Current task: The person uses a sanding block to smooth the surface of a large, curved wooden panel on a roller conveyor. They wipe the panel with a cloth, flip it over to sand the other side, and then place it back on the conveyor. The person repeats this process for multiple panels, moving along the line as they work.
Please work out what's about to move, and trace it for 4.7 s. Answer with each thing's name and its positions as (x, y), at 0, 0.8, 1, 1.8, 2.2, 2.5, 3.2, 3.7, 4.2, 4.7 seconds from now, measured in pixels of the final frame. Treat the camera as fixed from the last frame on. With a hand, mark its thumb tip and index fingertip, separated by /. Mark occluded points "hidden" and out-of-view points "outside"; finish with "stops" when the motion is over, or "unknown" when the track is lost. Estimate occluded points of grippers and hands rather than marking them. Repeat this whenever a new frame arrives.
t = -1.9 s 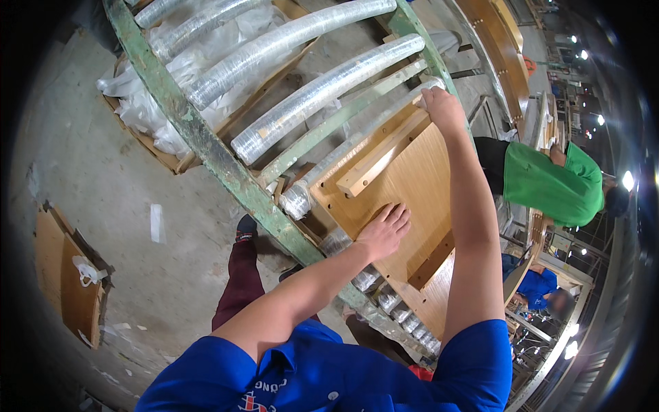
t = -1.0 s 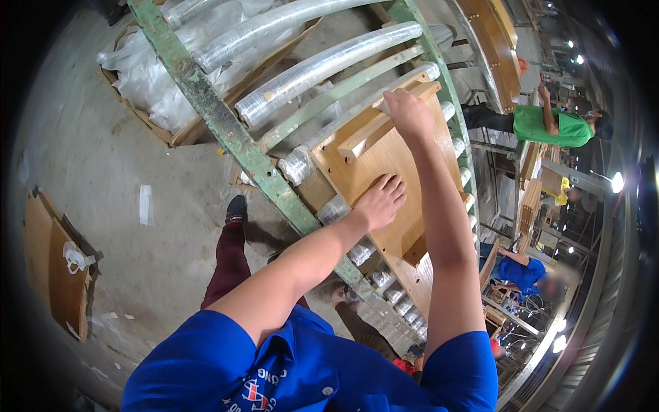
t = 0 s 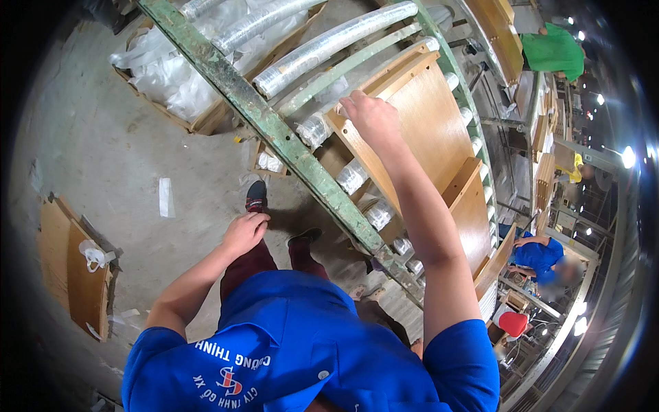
folded piece of sandpaper: (343, 110) (358, 141) (372, 162) (404, 211) (414, 228) (427, 247) (430, 260) (441, 277) (442, 282) (445, 289)
left hand: (265, 225)/(267, 219) (261, 224)/(263, 218) (264, 221)/(265, 215) (321, 210)/(323, 204) (364, 195)/(367, 190) (382, 193)/(384, 187) (396, 183)/(400, 168) (401, 176)/(407, 159) stops
right hand: (344, 103)/(358, 107) (362, 135)/(370, 142) (376, 156)/(381, 164) (413, 209)/(409, 215) (423, 226)/(418, 230) (436, 247)/(430, 249) (439, 259)/(433, 262) (449, 277)/(442, 279) (449, 283)/(443, 285) (452, 290)/(446, 291)

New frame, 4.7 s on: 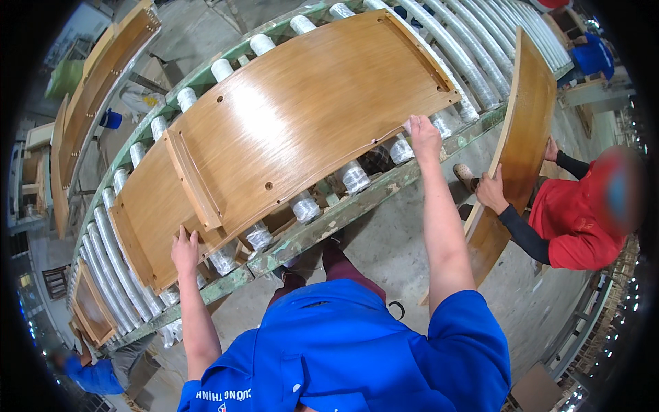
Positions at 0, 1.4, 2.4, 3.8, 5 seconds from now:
folded piece of sandpaper: (408, 126) (556, 72) (492, 271) (522, 310) (537, 246)
glossy flat wooden panel: (520, 154) (520, 154) (520, 154) (539, 108) (521, 109)
left hand: (195, 232)/(180, 225) (195, 234)/(179, 225) (171, 234)/(163, 220) (500, 192)/(487, 192) (491, 120)/(483, 110)
right hand: (412, 115)/(416, 122) (556, 76)/(549, 74) (498, 257)/(498, 245) (526, 311)/(530, 300) (541, 250)/(542, 235)

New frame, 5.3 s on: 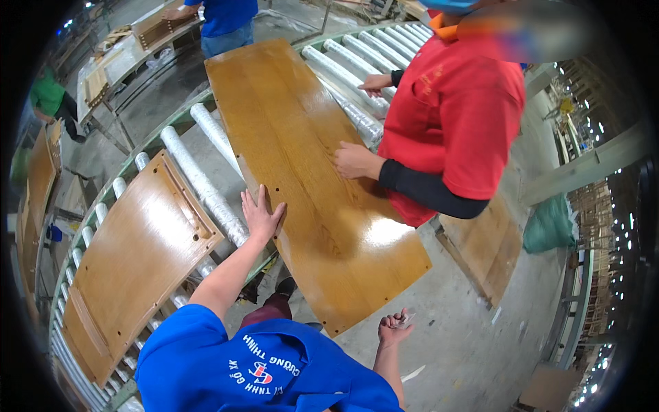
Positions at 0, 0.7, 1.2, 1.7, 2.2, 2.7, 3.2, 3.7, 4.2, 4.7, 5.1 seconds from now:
folded piece of sandpaper: (403, 321) (404, 338) (427, 310) (451, 242) (468, 194) (490, 163) (506, 135) (485, 115) (474, 111) (455, 88) (449, 112)
glossy flat wooden panel: (304, 175) (356, 131) (386, 125) (404, 105) (425, 91) (428, 88) (429, 86) (446, 78) (438, 85) (436, 84) (435, 89)
left hand: (283, 205)/(261, 184) (341, 146)/(321, 127) (375, 114)/(358, 99) (403, 91)/(390, 78) (421, 80)/(418, 74) (426, 74)/(423, 69) (429, 74)/(423, 67) (450, 107)/(443, 98) (458, 128)/(452, 132) (459, 133)/(451, 139) (483, 164)/(482, 166)
right hand: (418, 321)/(408, 305) (416, 348)/(416, 328) (436, 315)/(433, 298) (459, 242)/(450, 231) (473, 196)/(466, 183) (491, 164)/(488, 156) (508, 135)/(504, 129) (488, 113)/(481, 110) (474, 107)/(471, 107) (454, 85)/(452, 88) (449, 108)/(447, 113)

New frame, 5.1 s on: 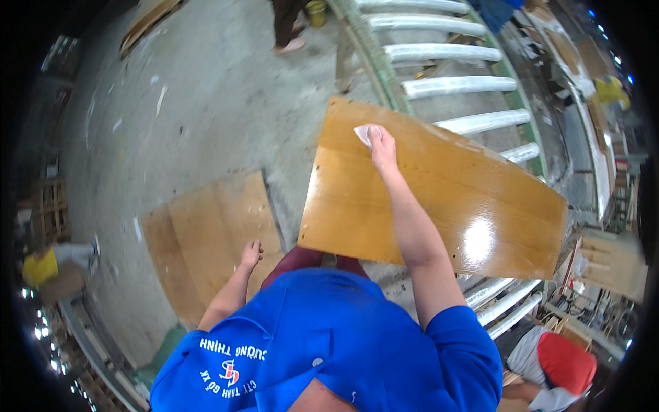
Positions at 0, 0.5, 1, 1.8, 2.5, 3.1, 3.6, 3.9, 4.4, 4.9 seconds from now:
folded piece of sandpaper: (364, 134) (318, 235) (313, 237) (323, 192) (330, 164) (339, 112) (344, 106) (356, 105) (369, 108) (434, 126)
left hand: (261, 238)/(263, 245) (267, 257)/(267, 260) (267, 263)/(266, 267) (259, 257)/(260, 260) (251, 248)/(252, 251) (243, 251)/(244, 256) (245, 250)/(247, 253) (246, 249)/(248, 253) (249, 246)/(249, 250) (259, 242)/(259, 245)
right hand: (370, 129)/(364, 131) (318, 231)/(317, 226) (312, 234)/(317, 233) (324, 185)/(329, 187) (332, 154)/(339, 158) (342, 102)/(349, 110) (343, 97)/(351, 104) (357, 96)/(364, 105) (370, 99)/(376, 109) (440, 120)/(440, 130)

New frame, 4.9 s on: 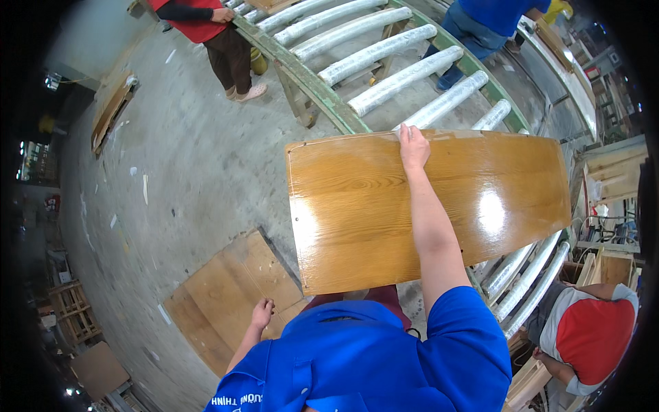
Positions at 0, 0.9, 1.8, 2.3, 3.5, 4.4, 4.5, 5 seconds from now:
folded piece of sandpaper: (399, 132) (451, 134) (493, 135) (524, 140) (552, 143) (561, 146) (560, 146) (562, 152)
left hand: (272, 297)/(273, 300) (387, 232)/(388, 229) (463, 208)/(467, 194) (459, 208)/(463, 195) (445, 212)/(453, 200) (441, 215)/(446, 202) stops
right hand: (403, 123)/(407, 133) (455, 125)/(456, 135) (497, 129)/(496, 139) (529, 135)/(527, 143) (558, 140)/(554, 147) (565, 143)/(561, 149) (565, 143)/(561, 149) (566, 148)/(563, 156)

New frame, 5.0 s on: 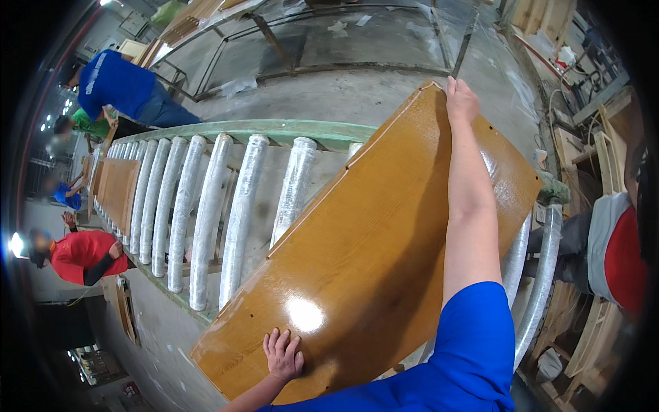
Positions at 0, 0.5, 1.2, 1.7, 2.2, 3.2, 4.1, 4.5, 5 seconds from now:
folded piece of sandpaper: (449, 87) (491, 123) (511, 143) (539, 175) (493, 245) (336, 372) stops
left hand: (301, 354)/(298, 340) (297, 352)/(294, 337) (295, 350)/(293, 334) (294, 347)/(290, 332) (299, 344)/(297, 329) outside stops
right hand: (449, 76)/(455, 89) (495, 111)/(495, 124) (519, 134)/(519, 146) (546, 166)/(544, 175) (550, 173)/(547, 174) (328, 371)/(334, 363) stops

